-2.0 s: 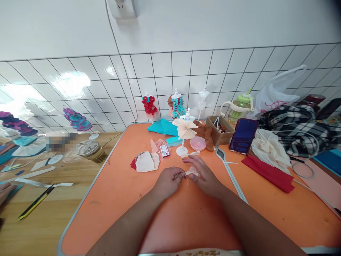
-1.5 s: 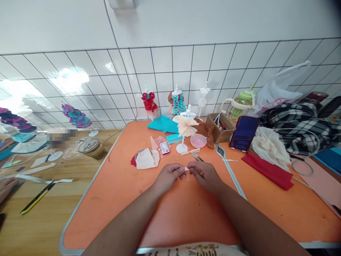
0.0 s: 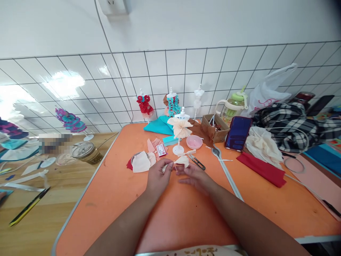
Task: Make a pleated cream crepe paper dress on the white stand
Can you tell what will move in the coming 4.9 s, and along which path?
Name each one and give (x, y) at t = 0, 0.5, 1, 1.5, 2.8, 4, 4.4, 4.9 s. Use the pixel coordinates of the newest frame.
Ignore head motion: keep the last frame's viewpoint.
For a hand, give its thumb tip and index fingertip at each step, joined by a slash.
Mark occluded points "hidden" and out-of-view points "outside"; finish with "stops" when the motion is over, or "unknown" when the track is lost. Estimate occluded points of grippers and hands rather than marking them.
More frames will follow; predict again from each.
pleated cream crepe paper piece: (180, 162) (189, 176) (182, 175) (173, 155) (171, 162) (179, 162) (180, 161) (178, 168)
left hand: (172, 164)/(173, 165) (181, 173)/(182, 177) (174, 173)/(174, 177) (167, 161)/(169, 162) (167, 162)/(170, 164) (174, 164)/(174, 164) (175, 165)/(175, 167) (177, 168)/(176, 171)
right hand: (185, 168)/(178, 163) (185, 175)/(184, 175) (180, 169)/(180, 170) (174, 167)/(172, 167) (177, 169)/(172, 169) (185, 159)/(180, 161) (186, 161)/(184, 149) (183, 168)/(177, 167)

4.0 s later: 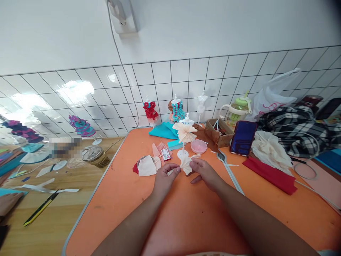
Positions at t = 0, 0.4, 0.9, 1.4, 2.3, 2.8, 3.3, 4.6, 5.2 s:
pleated cream crepe paper piece: (185, 166) (186, 165) (184, 172) (175, 185) (173, 171) (172, 169) (176, 170) (182, 170) (189, 174)
pleated cream crepe paper piece: (195, 156) (195, 156) (195, 156) (195, 156) (187, 158) (194, 154) (183, 170) (184, 167) (192, 172)
left hand: (180, 168)/(179, 168) (181, 169)/(180, 171) (182, 172)/(182, 175) (180, 178)/(186, 178) (175, 169)/(178, 175) (173, 165)/(177, 168) (176, 168)/(181, 168) (184, 172)/(185, 181) (187, 179)/(188, 187)
right hand: (190, 163)/(185, 165) (191, 165)/(189, 154) (189, 172)/(183, 171) (184, 177)/(179, 175) (192, 159)/(191, 158) (199, 150)/(197, 149) (184, 171)/(182, 170) (185, 170)/(185, 170) (194, 173)/(189, 170)

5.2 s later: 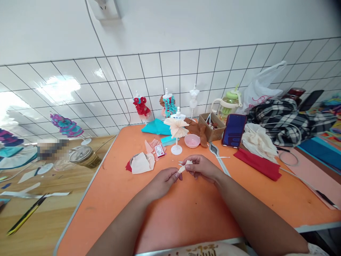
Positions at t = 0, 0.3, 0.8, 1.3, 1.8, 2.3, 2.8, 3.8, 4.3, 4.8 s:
pleated cream crepe paper piece: (182, 169) (177, 169) (176, 173) (165, 176) (164, 177) (168, 176) (169, 173) (169, 179) (169, 182) (176, 172)
pleated cream crepe paper piece: (184, 166) (180, 167) (177, 171) (166, 176) (165, 176) (169, 175) (170, 173) (170, 178) (170, 182) (177, 174)
black thread snips: hidden hidden hidden (184, 164) (180, 164) (179, 166) (179, 165) (179, 168) (179, 171) (184, 162)
left hand: (180, 174)/(181, 182) (178, 184)/(178, 167) (178, 175)/(183, 177) (171, 167)/(174, 168) (169, 162)/(171, 170) (172, 164)/(175, 171) (174, 164)/(176, 171) (176, 169)/(177, 178) (178, 172)/(178, 180) (173, 163)/(176, 160)
right hand: (187, 167)/(182, 165) (183, 169)/(181, 168) (176, 174)/(174, 175) (186, 166)/(186, 161) (182, 164)/(182, 169) (180, 166)/(181, 170) (180, 166)/(180, 170) (179, 169)/(182, 172) (180, 169)/(183, 172) (176, 167)/(175, 162)

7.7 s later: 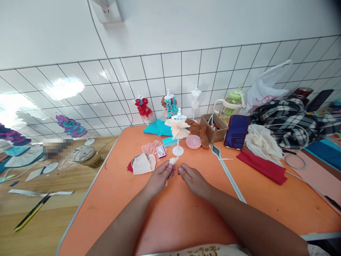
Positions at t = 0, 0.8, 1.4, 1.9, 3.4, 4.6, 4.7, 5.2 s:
pleated cream crepe paper piece: (172, 166) (176, 165) (177, 167) (177, 169) (174, 179) (174, 172) (173, 171) (181, 170)
pleated cream crepe paper piece: (173, 165) (178, 165) (179, 166) (178, 169) (175, 178) (175, 172) (174, 171) (182, 171)
black thread snips: (178, 168) (180, 169) hidden hidden hidden (213, 169) stops
left hand: (172, 164)/(174, 172) (176, 167)/(178, 174) (178, 169)/(179, 177) (178, 169)/(178, 178) (180, 173)/(180, 183) (174, 171)/(175, 160) (174, 176)/(175, 159) (179, 171)/(180, 163)
right hand: (181, 169)/(181, 176) (181, 168)/(179, 174) (181, 169)/(177, 177) (181, 170)/(180, 178) (181, 172)/(182, 181) (224, 120)/(218, 118) (217, 126)/(212, 122) (183, 167)/(181, 168)

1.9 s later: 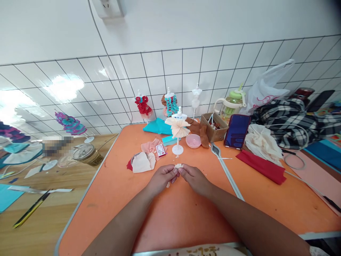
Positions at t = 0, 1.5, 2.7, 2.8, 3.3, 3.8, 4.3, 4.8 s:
pleated cream crepe paper piece: (176, 168) (174, 179) (176, 173) (174, 172) (182, 171) (167, 172) (169, 166) (169, 166)
pleated cream crepe paper piece: (178, 167) (174, 176) (174, 171) (173, 169) (182, 169) (183, 167) (179, 174) (178, 169)
left hand: (178, 168)/(178, 177) (180, 172)/(179, 181) (174, 170)/(175, 159) (173, 174)/(174, 158) (178, 170)/(180, 162) (169, 162)/(169, 154) (179, 170)/(180, 171) (179, 170)/(181, 168)
right hand: (180, 168)/(179, 177) (180, 170)/(182, 180) (224, 120)/(219, 117) (217, 125)/(212, 121) (182, 166)/(181, 167) (184, 162)/(185, 163) (180, 171)/(183, 165) (183, 166)/(185, 166)

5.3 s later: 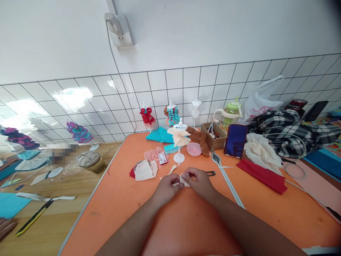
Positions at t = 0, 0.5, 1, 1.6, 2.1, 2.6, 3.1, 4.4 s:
pleated cream crepe paper piece: (183, 181) (186, 179) (185, 178) (181, 177) (182, 177) (179, 178) (186, 191) (168, 169)
black thread snips: (210, 174) (210, 174) (210, 174) (210, 174) (210, 174) (210, 174) (210, 174) (193, 171)
left hand: (185, 185)/(183, 187) (187, 184)/(188, 180) (185, 180)/(185, 176) (182, 177)/(183, 176) (183, 178)/(180, 176) (179, 174)/(180, 173) (190, 194)/(191, 191) (168, 167)/(166, 165)
right hand: (184, 177)/(184, 179) (189, 168)/(189, 173) (190, 167)/(190, 173) (183, 174)/(184, 174) (185, 171)/(185, 174) (184, 175)/(183, 172) (186, 176)/(182, 178) (192, 174)/(192, 175)

